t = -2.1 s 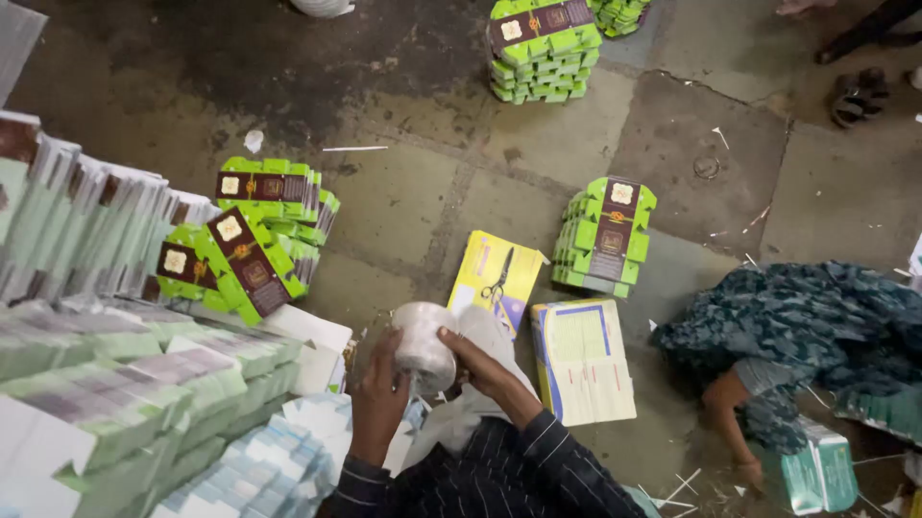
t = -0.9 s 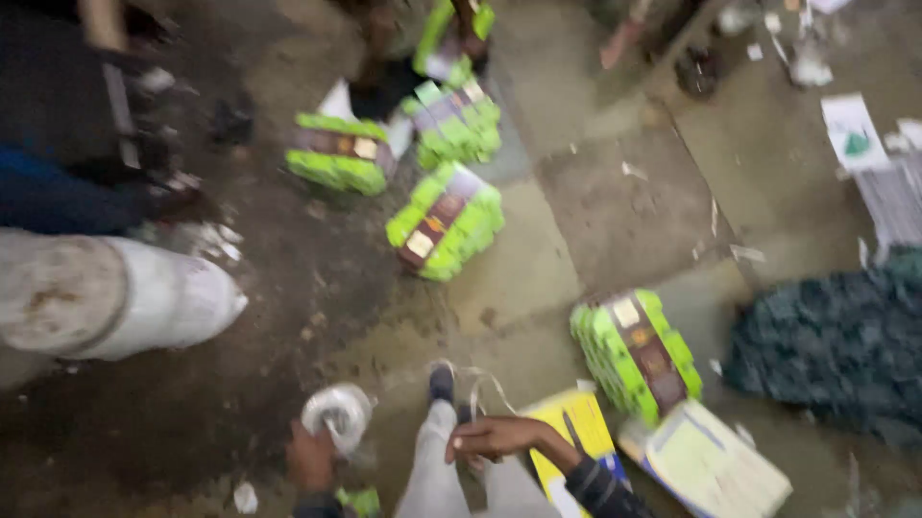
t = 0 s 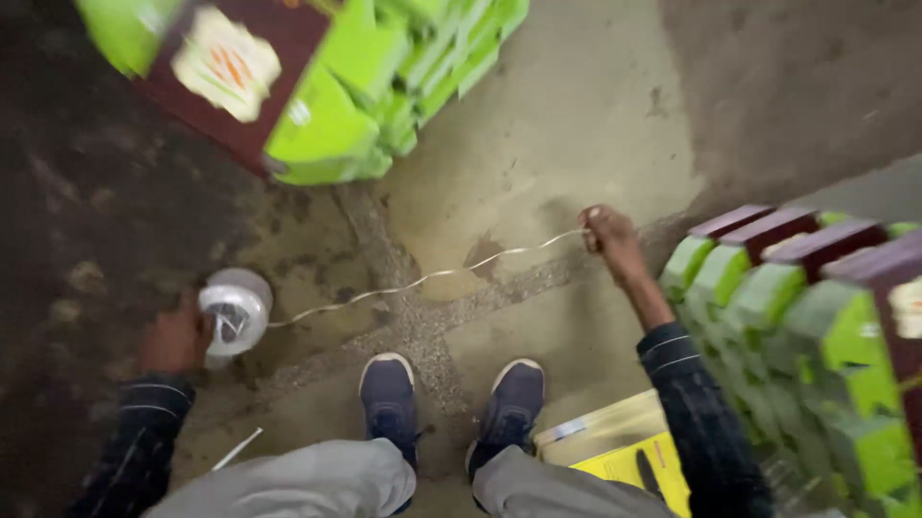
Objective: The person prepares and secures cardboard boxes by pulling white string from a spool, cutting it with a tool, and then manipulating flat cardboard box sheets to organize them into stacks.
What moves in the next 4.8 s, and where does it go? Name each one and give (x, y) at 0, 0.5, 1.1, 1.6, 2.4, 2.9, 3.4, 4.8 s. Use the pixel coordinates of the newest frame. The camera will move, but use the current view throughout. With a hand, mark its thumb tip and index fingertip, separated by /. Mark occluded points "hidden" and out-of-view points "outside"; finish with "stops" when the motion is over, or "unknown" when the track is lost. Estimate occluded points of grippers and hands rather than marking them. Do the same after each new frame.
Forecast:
spool of white string: (233, 311) (245, 282) (240, 196) (240, 196) (240, 196) (240, 196) (220, 161) (473, 218)
length of white string: (432, 275) (440, 244) (496, 153) (432, 149) (436, 196) hidden hidden hidden
left hand: (212, 318)/(195, 301) (226, 257)/(219, 213) (297, 209)/(306, 192) (163, 203)/(183, 203) (252, 254)/(261, 225) (439, 283)/(467, 185) (256, 190)/(160, 151) (449, 271)/(474, 148)
right hand: (594, 208)/(582, 226) (582, 204)/(575, 211) (684, 107)/(677, 107) (673, 116)/(670, 114) (618, 143)/(610, 140) (447, 228)/(450, 215) (488, 204)/(484, 164) (474, 272)/(503, 168)

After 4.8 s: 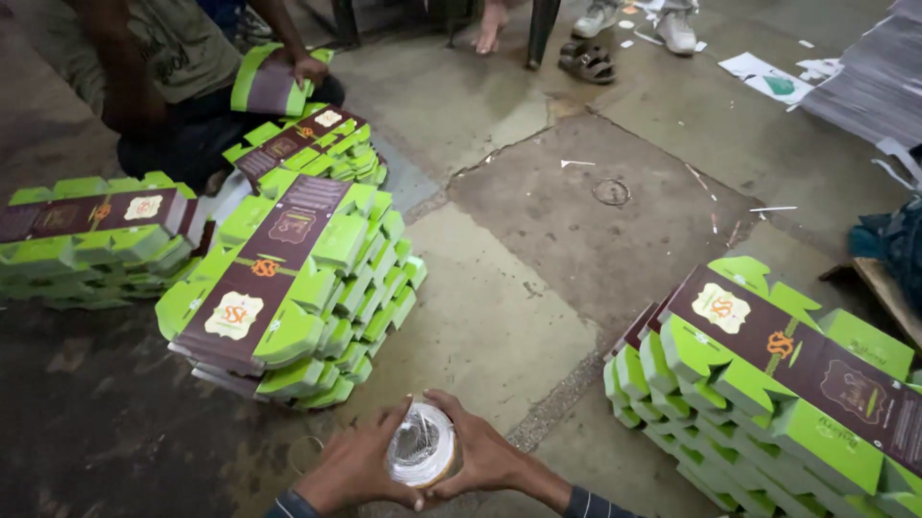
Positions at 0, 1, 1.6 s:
spool of white string: (421, 445) (589, 276) (628, 286)
left hand: (416, 506)/(404, 392) (311, 426)/(321, 413) (334, 462)/(338, 461)
right hand: (435, 492)/(428, 395) (569, 283)/(617, 279) (607, 293)/(647, 290)

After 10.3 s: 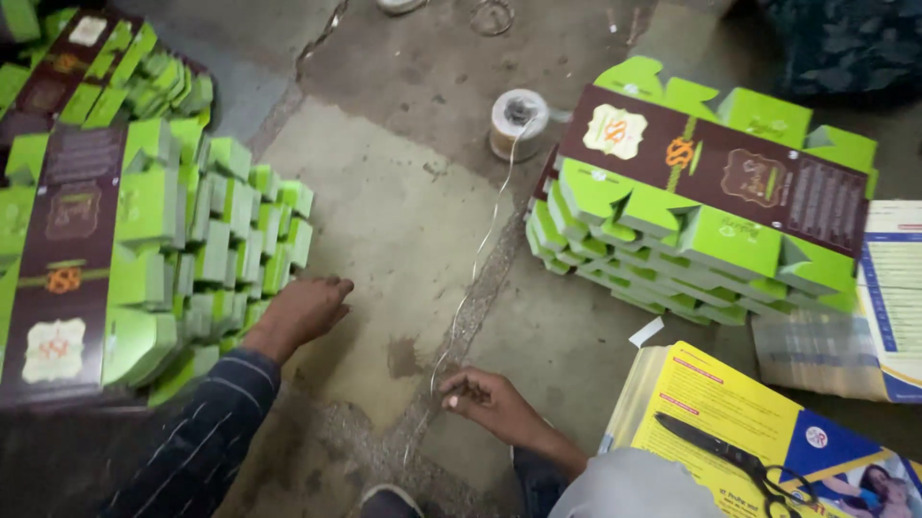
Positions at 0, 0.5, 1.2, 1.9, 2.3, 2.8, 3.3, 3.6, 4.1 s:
left hand: (347, 311)/(344, 294) (341, 319)/(334, 307) (336, 324)/(330, 313) (339, 330)/(330, 319) (339, 329)/(332, 318) (340, 331)/(332, 318) stops
right hand: (451, 404)/(445, 392) (456, 432)/(443, 407) stops

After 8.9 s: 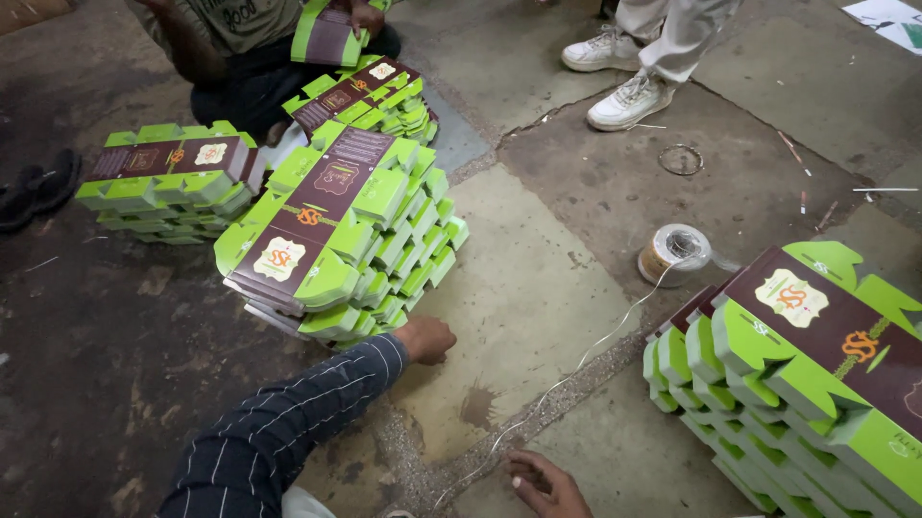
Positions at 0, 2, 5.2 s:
green and brown flat box sheets: (844, 338) outside (833, 316)
left hand: (439, 357)/(436, 347) (627, 275)/(620, 255) (711, 242)/(693, 242)
right hand: (516, 482)/(511, 457) outside (897, 301)/(900, 300)

